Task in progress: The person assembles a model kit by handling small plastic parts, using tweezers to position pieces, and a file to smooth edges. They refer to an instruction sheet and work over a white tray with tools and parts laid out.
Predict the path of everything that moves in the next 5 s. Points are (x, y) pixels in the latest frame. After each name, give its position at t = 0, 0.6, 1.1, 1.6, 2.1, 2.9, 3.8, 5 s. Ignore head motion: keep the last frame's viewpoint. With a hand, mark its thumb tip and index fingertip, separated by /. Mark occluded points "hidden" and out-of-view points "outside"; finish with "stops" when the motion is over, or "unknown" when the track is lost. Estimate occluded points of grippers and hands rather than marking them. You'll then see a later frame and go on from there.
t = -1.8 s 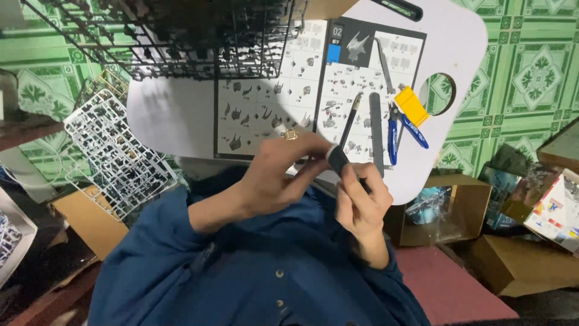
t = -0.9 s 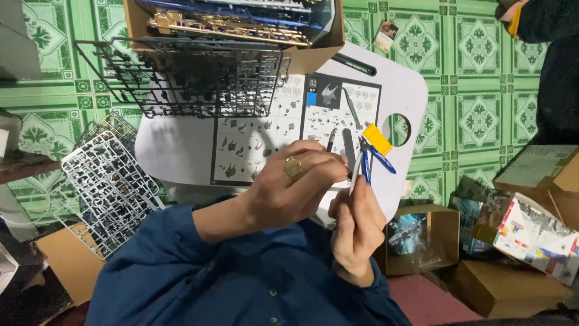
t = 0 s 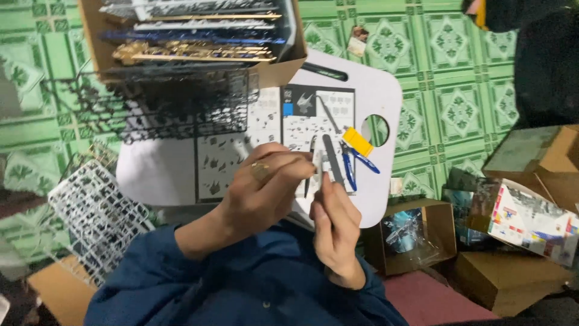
dark foam sanding stick: (319, 172) (333, 174) (365, 200) (342, 195) (320, 200) (370, 206) (366, 212) (349, 221)
tiny dark plastic part: (314, 171) (323, 180) (319, 188) (318, 190) (311, 190) hidden hidden (313, 191)
left hand: (305, 170)/(310, 167) (310, 172)/(325, 179) (312, 183)/(318, 183) (312, 185)/(317, 185) (302, 188)/(309, 189) (308, 201)/(314, 190) (307, 201)/(310, 196) (307, 196)/(308, 191)
right hand: (316, 207)/(317, 176) (330, 204)/(334, 172) (360, 216)/(380, 186) (340, 204)/(342, 192) (317, 208)/(317, 198) (328, 204)/(325, 195) (321, 206)/(317, 194) (313, 191)/(312, 187)

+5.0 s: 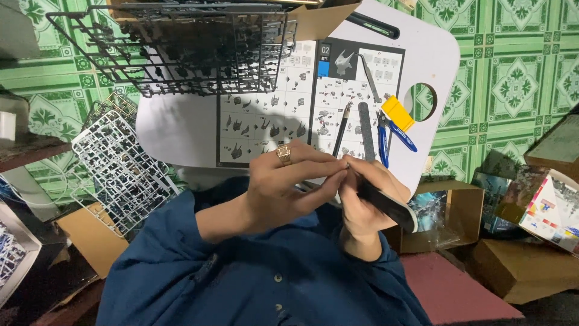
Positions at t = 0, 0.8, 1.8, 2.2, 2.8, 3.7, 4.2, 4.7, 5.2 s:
dark foam sanding stick: (385, 203) (396, 160) (403, 179) (397, 199) (365, 232) (365, 205) (326, 179) (337, 155) (361, 137)
tiny dark plastic part: (348, 166) (342, 159) (346, 167) (346, 171) (343, 173) (328, 168) (300, 161) (308, 147) (324, 146)
left hand: (343, 171)/(345, 166) (328, 156)/(342, 153) (338, 165)/(342, 160) (338, 171)/(343, 167) (332, 174)/(337, 168) (320, 171)/(324, 163) (298, 164)/(301, 158) (302, 152)/(306, 145) (321, 146)/(326, 137)
right hand: (347, 165)/(346, 160) (343, 163)/(342, 159) (349, 173)/(349, 165) (345, 169)/(346, 167) (339, 177)/(344, 168) (328, 165)/(329, 167) (303, 161)/(301, 159) (308, 144)/(307, 143) (325, 149)/(322, 152)

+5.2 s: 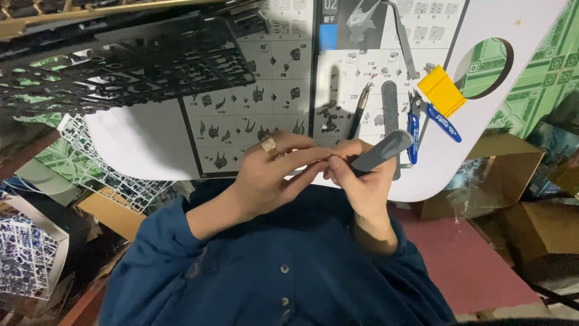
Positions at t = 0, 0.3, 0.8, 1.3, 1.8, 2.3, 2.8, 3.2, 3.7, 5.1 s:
dark foam sanding stick: (378, 154) (378, 152) (410, 120) (394, 111) (383, 112) (395, 99) stops
tiny dark plastic part: (327, 158) (326, 160) (311, 126) (304, 131) (302, 140) (288, 139) hidden hidden hidden hidden
small gray plastic model piece: hidden hidden hidden hidden hidden hidden hidden hidden (341, 108) (368, 110)
left hand: (322, 162)/(328, 156) (321, 160)/(325, 154) (305, 133)/(309, 120) (300, 137)/(299, 126) (297, 144)/(298, 135) (283, 145)/(283, 135) (310, 125)/(312, 121) (313, 120)/(314, 114) (309, 114)/(311, 109) (318, 114)/(323, 107)
right hand: (330, 157)/(326, 160) (329, 161)/(325, 164) (398, 121)/(420, 100) (394, 119)/(403, 99) (380, 117)/(391, 97) (343, 121)/(341, 111) (337, 110)/(333, 111) (357, 103)/(364, 90) (346, 110)/(343, 101) (372, 106)/(370, 107)

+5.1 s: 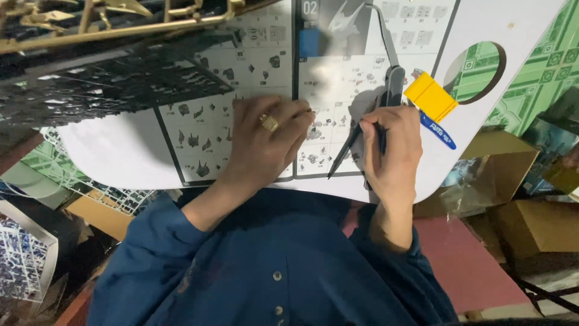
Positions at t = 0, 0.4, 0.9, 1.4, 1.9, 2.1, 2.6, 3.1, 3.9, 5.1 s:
small gray plastic model piece: (361, 122) (360, 121) (361, 126) (355, 141) (355, 160) (353, 160) (355, 151) (358, 139) (346, 143) (333, 195)
left hand: (309, 125)/(314, 118) (307, 131)/(312, 121) (309, 133)/(311, 126) (339, 146)/(347, 135) (347, 163)/(354, 154) (345, 165)/(353, 157) (285, 142)/(307, 122) (285, 138)/(314, 127) (314, 127)/(316, 124) (312, 194)/(334, 193)
right hand: (366, 118)/(364, 119) (366, 119)/(363, 117) (365, 124)/(362, 123) (359, 138)/(355, 135) (356, 157)/(357, 153) (353, 158)/(353, 154) (357, 144)/(355, 147) (360, 132)/(359, 135) (348, 138)/(345, 138) (337, 186)/(335, 182)

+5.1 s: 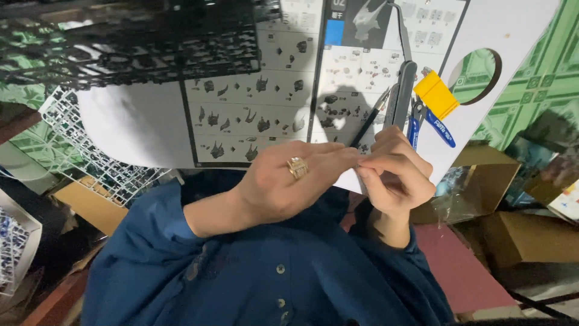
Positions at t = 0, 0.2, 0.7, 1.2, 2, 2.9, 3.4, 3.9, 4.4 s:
small gray plastic model piece: (358, 163) (355, 168) (346, 173) (356, 175) (391, 212) outside outside outside outside
left hand: (345, 155)/(367, 153) (339, 169)/(360, 161) (336, 173)/(355, 166) (344, 180)/(362, 171) (378, 227)/(408, 234) unknown
right hand: (358, 160)/(354, 157) (354, 164)/(352, 161) (347, 167)/(344, 166) (354, 163)/(351, 164) (381, 196)/(384, 192) outside outside outside/(575, 180) outside

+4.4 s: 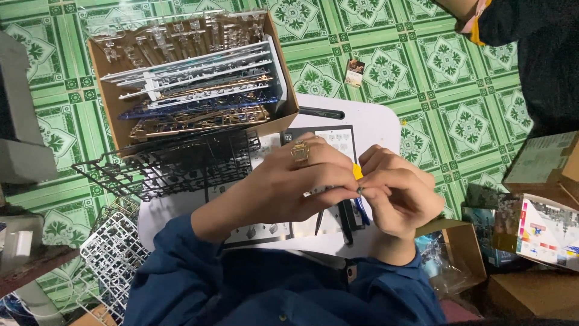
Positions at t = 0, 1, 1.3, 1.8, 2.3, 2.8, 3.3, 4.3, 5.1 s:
small gray plastic model piece: (359, 190) (359, 188) (358, 186) (359, 184) (361, 186) (361, 174) (377, 162) (372, 167) (347, 204)
left hand: (352, 188)/(357, 187) (349, 194)/(350, 188) (351, 196)/(349, 184) (350, 188)/(351, 179) (349, 185)/(348, 179) (350, 183)/(355, 173) (305, 192)/(304, 190) (319, 182)/(323, 180) (331, 214)/(337, 210)
right hand: (358, 186)/(355, 182) (360, 185)/(364, 182) (359, 183)/(365, 181) (360, 181)/(365, 180) (363, 184)/(366, 179) (365, 176)/(366, 170) (378, 164)/(380, 159) (370, 165)/(374, 163) (349, 198)/(347, 196)

